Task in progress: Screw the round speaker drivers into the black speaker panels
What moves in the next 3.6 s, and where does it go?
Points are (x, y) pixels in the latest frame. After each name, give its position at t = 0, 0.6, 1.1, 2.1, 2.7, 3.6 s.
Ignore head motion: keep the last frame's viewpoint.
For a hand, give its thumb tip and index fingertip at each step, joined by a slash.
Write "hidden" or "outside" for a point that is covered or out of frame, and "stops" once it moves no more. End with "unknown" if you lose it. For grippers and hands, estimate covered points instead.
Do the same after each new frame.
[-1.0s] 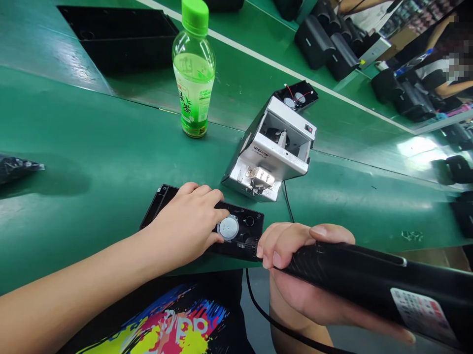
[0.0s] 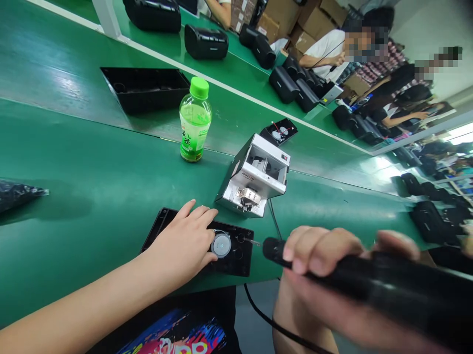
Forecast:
black electric screwdriver: (384, 287) (340, 190) (356, 210) (339, 190) (292, 219) (275, 214)
left hand: (213, 254)/(209, 241) (190, 241)/(194, 240) (190, 241)/(192, 242) (189, 242)/(191, 242) (190, 242)/(193, 242) (193, 241)/(193, 244)
right hand: (469, 329)/(356, 227) (424, 224)/(309, 164) outside/(332, 174) (392, 211)/(307, 157) (340, 246)/(263, 188) (328, 245)/(244, 188)

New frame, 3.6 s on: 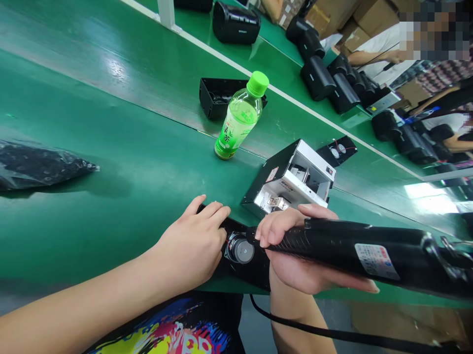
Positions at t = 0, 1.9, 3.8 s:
black electric screwdriver: (347, 249) hidden (446, 303)
left hand: (219, 242)/(217, 244) (205, 279)/(234, 217) (207, 227)/(209, 226)

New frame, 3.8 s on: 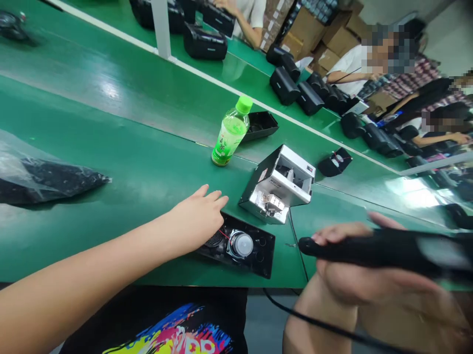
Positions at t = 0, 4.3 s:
black electric screwdriver: (392, 253) (300, 214)
right hand: (413, 256)/(350, 213) (233, 300)/(228, 298)

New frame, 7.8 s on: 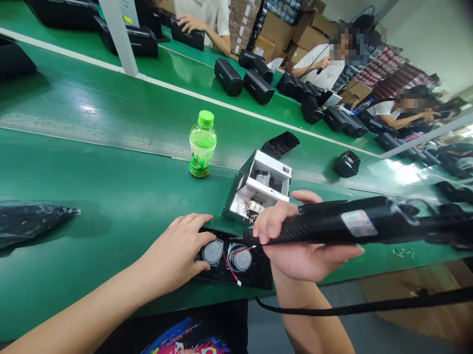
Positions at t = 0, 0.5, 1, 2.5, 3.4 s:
black electric screwdriver: (329, 223) (296, 222) (292, 220) (294, 236) (347, 218)
black speaker panel: (226, 257) (225, 258) (225, 257) (226, 247) (227, 259)
left hand: (201, 263)/(214, 241) (203, 263)/(213, 244) (204, 262)/(215, 245) (216, 273)/(218, 246) (202, 282)/(195, 219)
right hand: (386, 249)/(299, 195) (339, 249)/(265, 204) (331, 240)/(262, 204) (319, 273)/(276, 212) (429, 251)/(309, 185)

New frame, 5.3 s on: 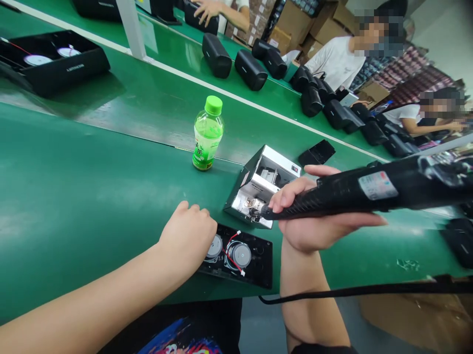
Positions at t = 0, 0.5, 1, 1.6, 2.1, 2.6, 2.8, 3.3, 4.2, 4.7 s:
black electric screwdriver: (347, 192) (381, 247) (323, 311) (201, 302) (196, 292) (188, 305) (172, 313) (172, 320) (178, 326) (403, 327)
black speaker panel: hidden (227, 258) (219, 254) (219, 254) (219, 253) (219, 252) (221, 252) (222, 253) (224, 254) (211, 259)
right hand: (415, 213)/(310, 170) outside/(358, 199) (333, 297)/(289, 242) (212, 289)/(172, 268) (202, 266)/(168, 257) (188, 276)/(160, 272) (177, 285)/(135, 293) (174, 286)/(131, 299) (181, 291)/(150, 294) unknown

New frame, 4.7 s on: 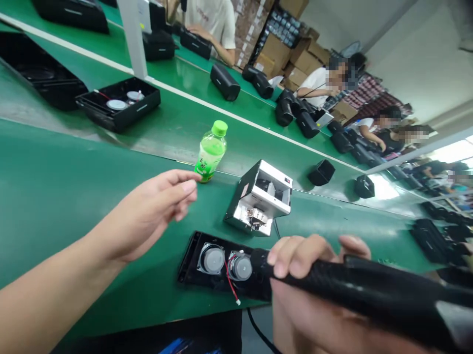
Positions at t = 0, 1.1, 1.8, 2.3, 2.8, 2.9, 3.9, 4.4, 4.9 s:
black electric screwdriver: (377, 295) (340, 203) (337, 294) (301, 287) (300, 293) (300, 291) (293, 289) (290, 288) hidden
left hand: (202, 184)/(202, 184) (206, 259)/(217, 245) (204, 265)/(213, 252) (206, 266)/(214, 254) (204, 265)/(213, 255) (204, 264)/(212, 256) (206, 266)/(213, 255) stops
right hand: (419, 337)/(354, 232) (365, 212)/(304, 184) (343, 300)/(325, 266) (297, 292)/(289, 261) (292, 278)/(289, 281) (295, 279)/(294, 283) unknown

